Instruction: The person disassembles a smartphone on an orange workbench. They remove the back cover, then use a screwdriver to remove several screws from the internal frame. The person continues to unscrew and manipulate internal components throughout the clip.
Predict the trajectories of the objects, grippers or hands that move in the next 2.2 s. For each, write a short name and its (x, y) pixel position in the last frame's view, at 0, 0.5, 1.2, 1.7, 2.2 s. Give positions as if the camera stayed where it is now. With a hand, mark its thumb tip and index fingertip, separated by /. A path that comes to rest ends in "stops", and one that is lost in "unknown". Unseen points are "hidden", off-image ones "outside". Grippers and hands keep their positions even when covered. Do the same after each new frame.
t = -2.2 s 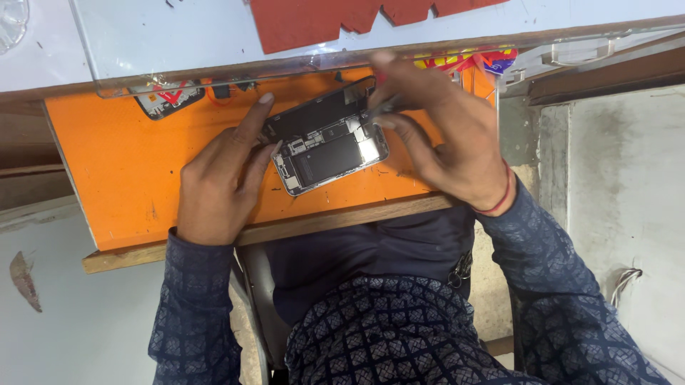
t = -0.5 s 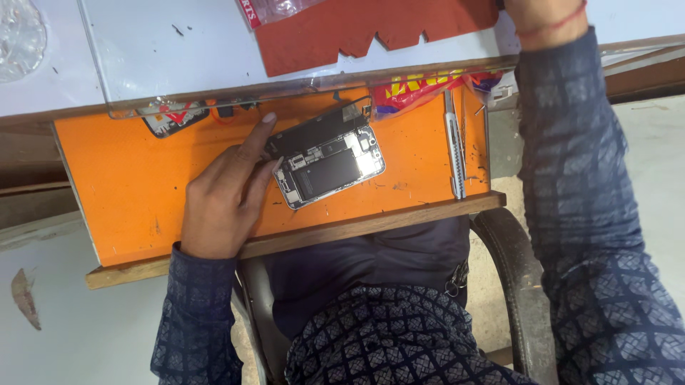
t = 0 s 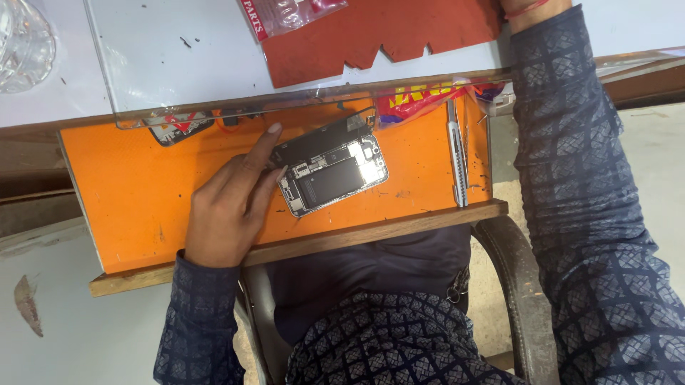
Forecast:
left hand: (287, 167)/(279, 115) (283, 174)/(275, 125) stops

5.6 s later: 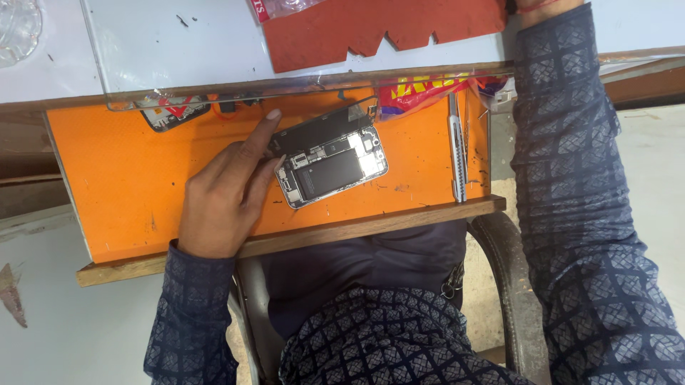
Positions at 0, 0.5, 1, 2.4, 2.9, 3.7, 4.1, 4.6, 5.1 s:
silver screwdriver with red cap: hidden hidden hidden (377, 150) (382, 149) (372, 151) (373, 155) (378, 152) (375, 165)
left hand: (287, 154)/(280, 96) (288, 153)/(281, 94) (281, 161)/(273, 106) (278, 166)/(269, 113) (278, 165)/(270, 114) (279, 166)/(271, 114) (280, 166)/(272, 116) (279, 166)/(270, 118) (283, 167)/(278, 119)

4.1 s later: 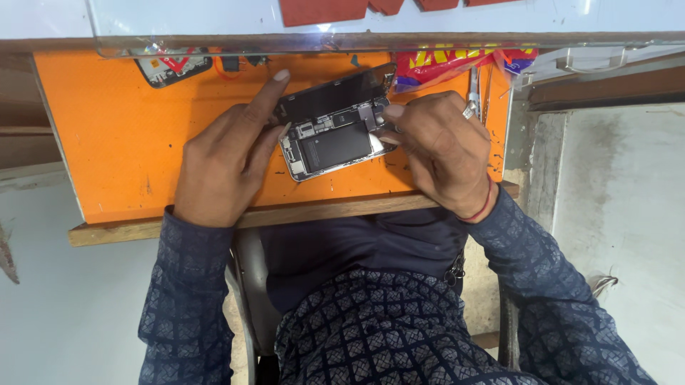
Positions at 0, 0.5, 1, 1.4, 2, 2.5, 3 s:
silver screwdriver with red cap: (389, 125) (393, 120) (388, 132) (394, 127) (398, 133) (397, 131) (445, 111)
left hand: (286, 131)/(281, 72) (285, 131)/(279, 75) (289, 132)/(287, 75) (294, 133)/(295, 74) (292, 133)/(293, 83) (291, 134)/(289, 77) (285, 134)/(281, 76)
right hand: (389, 127)/(393, 109) (375, 131)/(401, 102) (401, 135)/(390, 116) (407, 134)/(398, 108) (398, 137)/(404, 118) (398, 135)/(404, 115) (434, 123)/(479, 102)

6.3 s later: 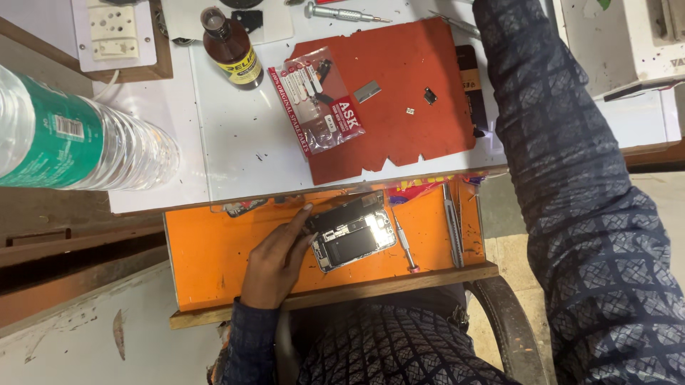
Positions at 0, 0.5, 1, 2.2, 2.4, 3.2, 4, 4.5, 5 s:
opened smartphone: (350, 231) (351, 233) (350, 242) (345, 249) stops
gray screwdriver with yellow band: (460, 25) (475, 56) (494, 97) (402, 255) (400, 252) (392, 252) stops
left hand: (317, 234)/(313, 196) (317, 237)/(312, 199) (317, 244)/(311, 209) (312, 253)/(305, 220) stops

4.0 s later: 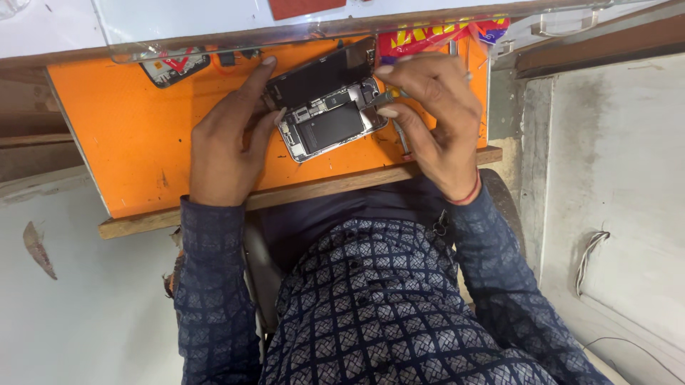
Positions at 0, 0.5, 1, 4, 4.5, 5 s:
opened smartphone: (326, 106) (326, 106) (327, 104) (336, 90) (335, 92) (332, 99)
left hand: (279, 116)/(267, 59) (279, 116)/(267, 60) (278, 115)/(267, 59) (292, 93)/(279, 25) (293, 94)/(279, 28) (284, 109)/(271, 50)

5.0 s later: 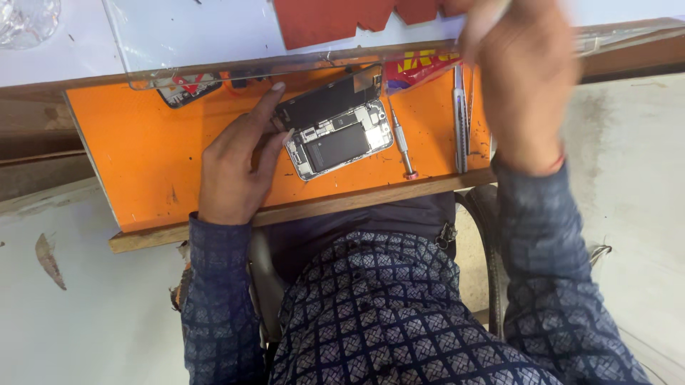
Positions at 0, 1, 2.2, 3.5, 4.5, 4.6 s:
gray screwdriver with yellow band: hidden (395, 119) (370, 147) (373, 147) (366, 150) (366, 150)

